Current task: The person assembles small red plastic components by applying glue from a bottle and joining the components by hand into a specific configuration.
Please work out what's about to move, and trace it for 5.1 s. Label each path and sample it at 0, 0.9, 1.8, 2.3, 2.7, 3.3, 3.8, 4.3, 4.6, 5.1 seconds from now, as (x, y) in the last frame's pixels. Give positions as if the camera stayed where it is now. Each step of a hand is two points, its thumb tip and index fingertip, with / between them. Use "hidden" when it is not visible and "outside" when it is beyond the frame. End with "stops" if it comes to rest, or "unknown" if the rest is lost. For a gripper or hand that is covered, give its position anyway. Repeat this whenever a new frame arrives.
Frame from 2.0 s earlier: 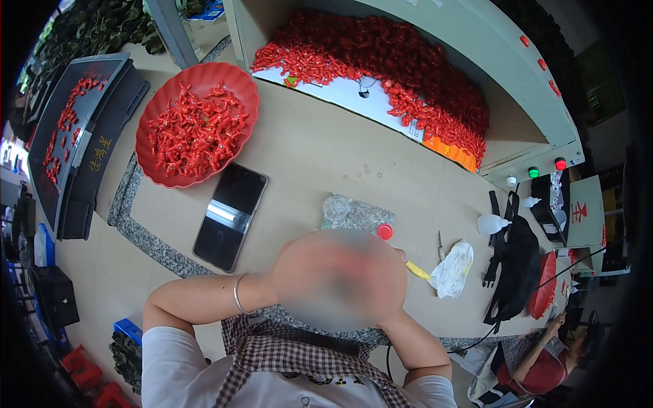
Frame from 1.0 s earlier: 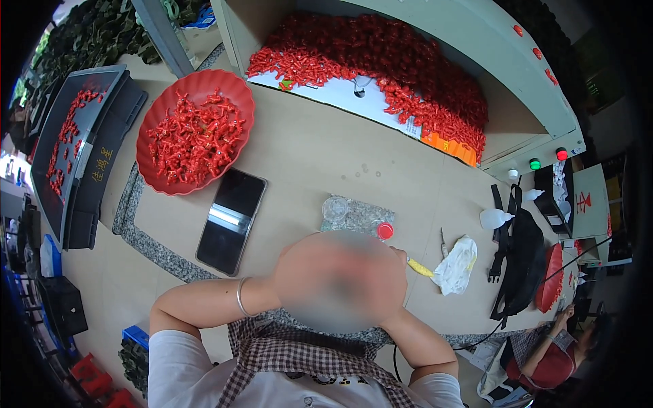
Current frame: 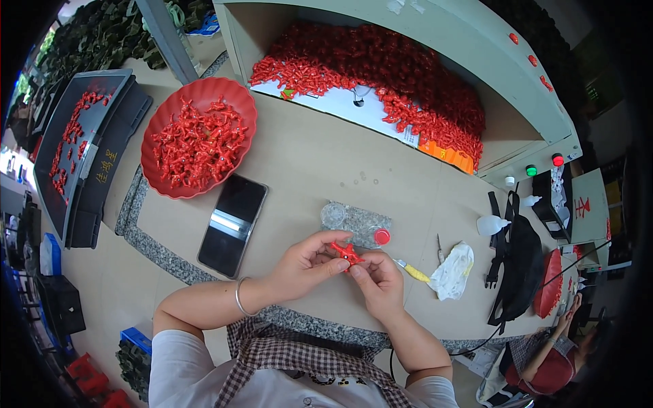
red plastic toy figure: (348, 255) (350, 253) (353, 256) (342, 250) (342, 248) (341, 245) (275, 191) hidden hidden hidden
right hand: (352, 270)/(357, 261) (351, 270)/(360, 264) (367, 268)/(368, 261) (367, 268)/(375, 256) (367, 268)/(372, 257) (369, 267)/(377, 265) (375, 268)/(374, 264) (371, 270)/(371, 266) (373, 270)/(373, 264) (382, 270)/(383, 265)

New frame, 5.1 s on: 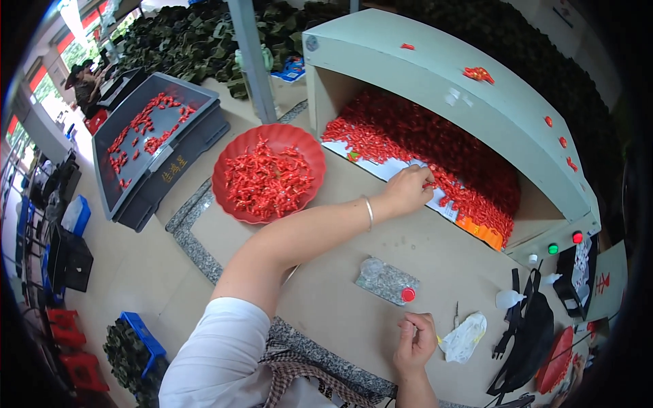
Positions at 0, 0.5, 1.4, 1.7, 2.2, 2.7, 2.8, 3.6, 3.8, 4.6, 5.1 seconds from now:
red plastic toy torso: hidden (392, 325) (375, 326) (378, 332) (380, 332) (383, 332) (384, 331) (363, 339) (366, 336) (369, 327) (373, 324)
small red plastic limb: hidden hidden hidden hidden hidden hidden hidden (396, 323) (426, 304) (416, 299) (416, 298)
left hand: (426, 191)/(429, 184) (381, 330)/(390, 323) (374, 313)/(390, 315) (381, 314)/(395, 312) (389, 315)/(403, 309) (394, 318)/(402, 323) (393, 320)/(403, 319) (374, 330)/(384, 330) (373, 330)/(383, 327) (372, 330)/(382, 325) (373, 327)/(384, 321)
right hand: (402, 323)/(404, 318) (397, 330)/(402, 324) (397, 170)/(397, 164) (397, 164)/(391, 159) (423, 214)/(422, 211) (404, 313)/(407, 303) (409, 310)/(412, 299) (398, 328)/(402, 324) (427, 308)/(429, 306) (418, 299)/(420, 300) (419, 298)/(421, 298)

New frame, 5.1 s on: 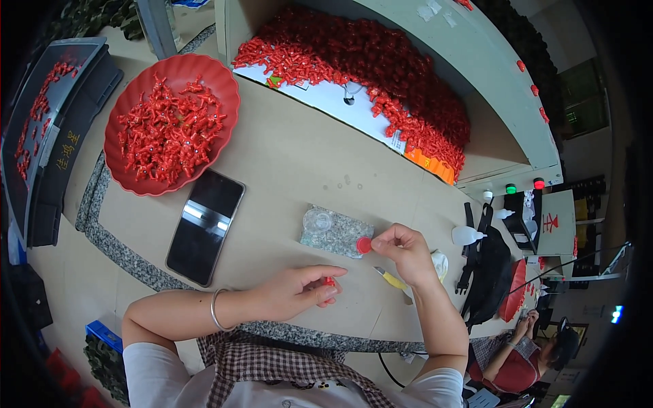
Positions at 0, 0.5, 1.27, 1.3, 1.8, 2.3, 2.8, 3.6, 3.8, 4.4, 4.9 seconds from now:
red plastic toy torso: (330, 286) (332, 274) (332, 269) (333, 270) (331, 275) (330, 274) (329, 273) (314, 266) (312, 265) stops
small red plastic limb: (370, 245) (379, 245) (345, 284) (344, 284) (340, 284) (337, 286) (338, 281) (325, 274) stops
left hand: (332, 291)/(341, 279) (331, 286)/(342, 266) (326, 275)/(338, 261) (327, 276)/(339, 262) (325, 281)/(337, 267) unknown
right hand: (374, 245)/(376, 245) (384, 247)/(387, 247) (349, 293)/(353, 284) (348, 293)/(352, 284) (342, 291)/(346, 283) (336, 293)/(342, 286) (337, 285)/(344, 280) (329, 278)/(333, 272) stops

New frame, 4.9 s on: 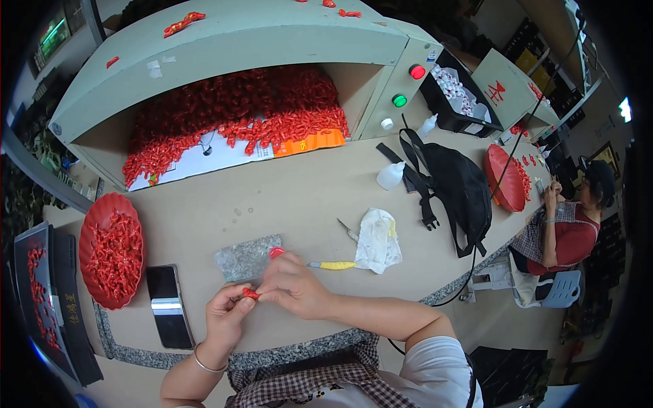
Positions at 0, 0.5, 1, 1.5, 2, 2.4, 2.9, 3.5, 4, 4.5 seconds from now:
red plastic toy torso: (248, 293) (257, 293) (257, 293) (257, 293) (258, 292) (259, 295) (261, 294) (251, 288) (254, 294) (259, 292)
left hand: (251, 300)/(249, 288) (258, 302)/(254, 289) (261, 302)/(258, 286) (260, 301)/(258, 286) (246, 296)/(254, 280) (253, 303)/(257, 275) (253, 298)/(259, 273) (257, 296)/(259, 273) (260, 300)/(262, 279) (260, 300)/(266, 280)
right hand: (263, 299)/(264, 293) (270, 298)/(267, 292) (271, 299)/(271, 291) (271, 296)/(270, 288) (288, 269)/(283, 260) (310, 241)/(307, 231) (300, 137)/(300, 130) (308, 134)/(306, 117) (310, 254)/(308, 247) (303, 261)/(302, 255)

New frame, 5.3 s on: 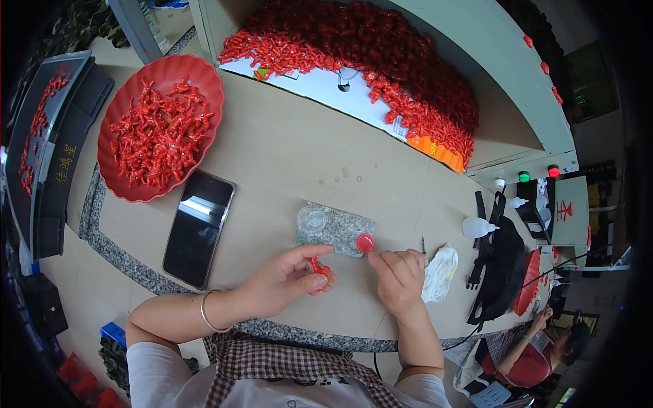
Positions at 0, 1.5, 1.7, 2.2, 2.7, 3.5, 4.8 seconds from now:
small red plastic limb: (369, 251) hidden hidden (374, 253) (359, 268) (336, 281) hidden
left hand: (320, 279)/(331, 250) (324, 280)/(334, 252) (325, 279)/(334, 252) (325, 278)/(331, 263) (321, 268)/(329, 257) (319, 271)/(328, 265) (318, 279)/(326, 271)
right hand: (379, 268)/(374, 254) (384, 272)/(373, 255) (383, 272)/(372, 255) (384, 264)/(381, 257) (368, 270)/(366, 268) (343, 285)/(342, 283) (333, 284)/(338, 276)

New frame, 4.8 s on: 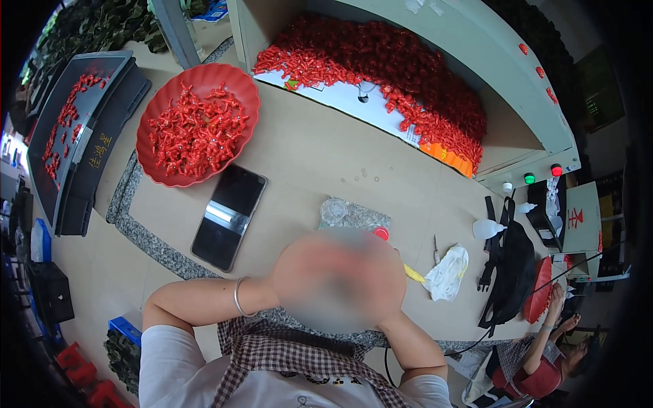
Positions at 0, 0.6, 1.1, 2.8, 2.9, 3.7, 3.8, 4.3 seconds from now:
left hand: (337, 265)/(345, 258) (338, 265)/(343, 258) (339, 268)/(344, 263) (338, 264)/(346, 254) (338, 264)/(347, 252) (337, 259)/(352, 243) (338, 261)/(352, 243) (335, 251)/(352, 237)

